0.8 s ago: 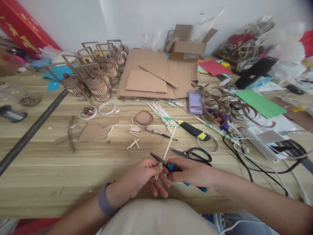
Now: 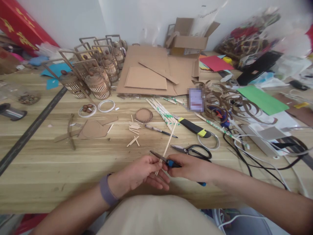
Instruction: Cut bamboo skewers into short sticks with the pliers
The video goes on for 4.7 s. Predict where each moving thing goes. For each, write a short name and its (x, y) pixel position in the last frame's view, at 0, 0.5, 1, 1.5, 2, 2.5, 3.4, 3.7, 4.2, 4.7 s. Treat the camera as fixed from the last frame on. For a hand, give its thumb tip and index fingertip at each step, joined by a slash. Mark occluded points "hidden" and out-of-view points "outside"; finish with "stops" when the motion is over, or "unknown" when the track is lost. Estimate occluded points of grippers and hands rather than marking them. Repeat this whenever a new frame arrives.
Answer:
blue-handled pliers: (169, 163) (169, 164) (170, 163) (169, 162) (169, 162) (179, 151) (162, 146) (178, 146) (165, 152) (165, 152)
bare bamboo skewer: (167, 148) (167, 147) (167, 147) (167, 146) (166, 147) (155, 137) (176, 141) (170, 150) (164, 150) (156, 139)
bunch of short bamboo sticks: (158, 164) (159, 164) (159, 164) (158, 162) (158, 162) (146, 152) (148, 152) (149, 152) (157, 157) (152, 153)
left hand: (169, 161)/(166, 170) (170, 161)/(166, 170) (169, 160)/(165, 170) (165, 159)/(163, 166) (166, 159)/(163, 167) (152, 152)/(150, 160) (149, 153)/(149, 160) (153, 153)/(149, 160) (166, 156)/(161, 162) (161, 147)/(160, 151)
right hand: (171, 174)/(167, 174) (171, 175)/(168, 173) (172, 174)/(168, 172) (169, 171)/(165, 170) (171, 172)/(167, 171) (172, 154)/(173, 157) (161, 147)/(163, 148) (167, 149)/(170, 152) (162, 155)/(154, 150) (156, 158)/(156, 142)

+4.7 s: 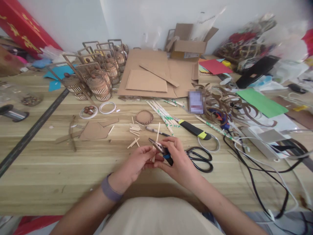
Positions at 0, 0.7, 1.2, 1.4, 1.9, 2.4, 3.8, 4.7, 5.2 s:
blue-handled pliers: (165, 153) (167, 154) (161, 155) (171, 153) (169, 155) (167, 156) (168, 157) stops
bare bamboo skewer: (157, 141) (153, 134) (152, 129) (150, 130) (159, 143) (162, 145) (163, 146) stops
bunch of short bamboo sticks: (153, 155) (154, 148) (153, 145) (148, 145) (153, 155) (154, 157) (155, 159) stops
left hand: (162, 149)/(160, 153) (160, 146)/(158, 150) (158, 141)/(159, 147) (157, 142)/(156, 147) (160, 151)/(161, 160) (163, 154)/(163, 162) (165, 156)/(164, 166) (163, 156)/(163, 169) (163, 155)/(162, 168)
right hand: (156, 160)/(157, 144) (159, 158)/(162, 161) (162, 165)/(156, 159) (169, 167)/(165, 160) (175, 172)/(165, 164) (174, 173)/(161, 164) (176, 175)/(163, 166) (175, 176)/(164, 168) (173, 176)/(164, 171)

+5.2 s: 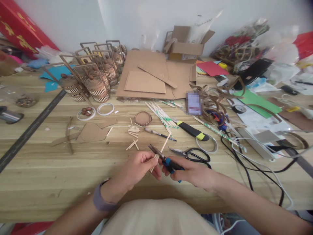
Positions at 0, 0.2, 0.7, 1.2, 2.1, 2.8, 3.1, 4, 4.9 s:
blue-handled pliers: (167, 161) (167, 162) (167, 162) (178, 153) (160, 148) (158, 148) (157, 148) (161, 152) (163, 151)
bare bamboo skewer: (162, 150) (161, 150) (162, 151) (155, 141) (155, 152) (154, 152) (154, 152) (155, 156) (155, 158)
bunch of short bamboo sticks: (154, 162) (154, 162) (154, 162) (147, 152) hidden hidden hidden (150, 158) (151, 158)
left hand: (162, 157)/(161, 170) (162, 156)/(161, 169) (162, 158)/(158, 172) (150, 151)/(150, 158) (146, 156)/(149, 159) (146, 156)/(147, 160) (145, 156)/(147, 160) (148, 159)/(152, 165) (151, 159)/(148, 167)
right hand: (172, 178)/(163, 173) (171, 177)/(160, 171) (171, 177)/(163, 172) (174, 156)/(172, 155) (161, 151)/(162, 150) (160, 152)/(161, 150) (158, 152)/(159, 150) (159, 155)/(161, 154) (157, 155)/(161, 156)

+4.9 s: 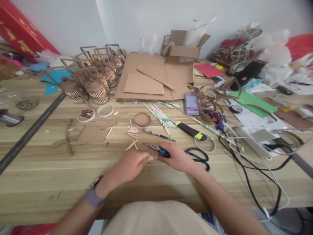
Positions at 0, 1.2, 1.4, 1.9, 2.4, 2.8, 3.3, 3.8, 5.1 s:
blue-handled pliers: (162, 151) (162, 147) (157, 153) (162, 150) (171, 154) (162, 154) (176, 165) (168, 163) (167, 163)
bare bamboo skewer: (155, 158) (151, 145) (151, 143) (150, 143) (153, 147) (154, 145) (152, 151) (157, 157) (159, 158)
bunch of short bamboo sticks: (150, 159) (147, 153) (149, 156) (148, 150) (150, 154) (151, 156) (149, 158) (153, 163) (154, 164)
left hand: (150, 159)/(148, 167) (156, 149)/(154, 156) (158, 151)/(154, 150) (155, 146)/(155, 151) (157, 149)/(158, 153) (160, 151)/(159, 155) (155, 153)/(156, 157) (161, 159)/(161, 167) (164, 160)/(163, 171)
right hand: (156, 155)/(160, 156) (154, 153)/(152, 136) (150, 160)/(150, 139) (154, 157)/(155, 144) (161, 163)/(165, 156) (154, 163)/(156, 151) (173, 172)/(171, 171) (167, 172)/(165, 171) (168, 175)/(166, 173)

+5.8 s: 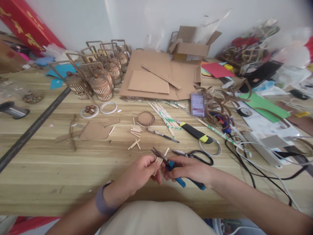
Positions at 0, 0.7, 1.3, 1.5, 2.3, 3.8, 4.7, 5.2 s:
blue-handled pliers: (170, 165) (173, 161) (163, 154) (162, 153) (170, 154) (160, 161) (174, 143) (167, 122)
bare bamboo skewer: (163, 159) (154, 150) (155, 156) (155, 155) (159, 162) hidden hidden hidden
bunch of short bamboo sticks: (157, 164) (149, 156) hidden hidden (152, 162) (138, 140) (138, 139) (134, 141)
left hand: (167, 158)/(164, 171) (154, 151)/(152, 165) (146, 159)/(152, 161) (144, 159)/(149, 162) (154, 163)/(148, 176) (139, 138)/(142, 140) (142, 142)/(146, 140) (149, 147)/(153, 143)
right hand: (170, 178)/(164, 173) (169, 169)/(167, 167) (161, 155)/(163, 156) (160, 155)/(162, 156) (160, 158)/(164, 160) (161, 158)/(156, 158) (174, 144)/(169, 139) (165, 125)/(167, 125)

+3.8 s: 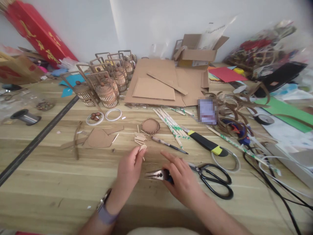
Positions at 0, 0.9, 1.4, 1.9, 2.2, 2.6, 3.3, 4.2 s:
blue-handled pliers: (166, 176) (182, 155) (174, 131) (186, 155) (181, 166) (179, 166) (195, 156) (211, 147)
bamboo sticks in green-printed wrapper: hidden hidden (169, 119) (176, 138) (169, 146) (165, 155) (182, 161) (182, 153)
left hand: (143, 148)/(146, 150) (146, 153)/(150, 150) (154, 159)/(159, 154) (162, 166)/(167, 165) (170, 172)/(169, 183) (170, 174)/(171, 187) (171, 185)/(164, 196) (158, 162)/(155, 176)
right hand: (168, 172)/(162, 172) (182, 155)/(177, 150) (172, 133)/(174, 133) (173, 152)/(174, 153) (166, 162)/(170, 165) (165, 163)/(167, 158) (184, 148)/(181, 149) (201, 137)/(203, 144)

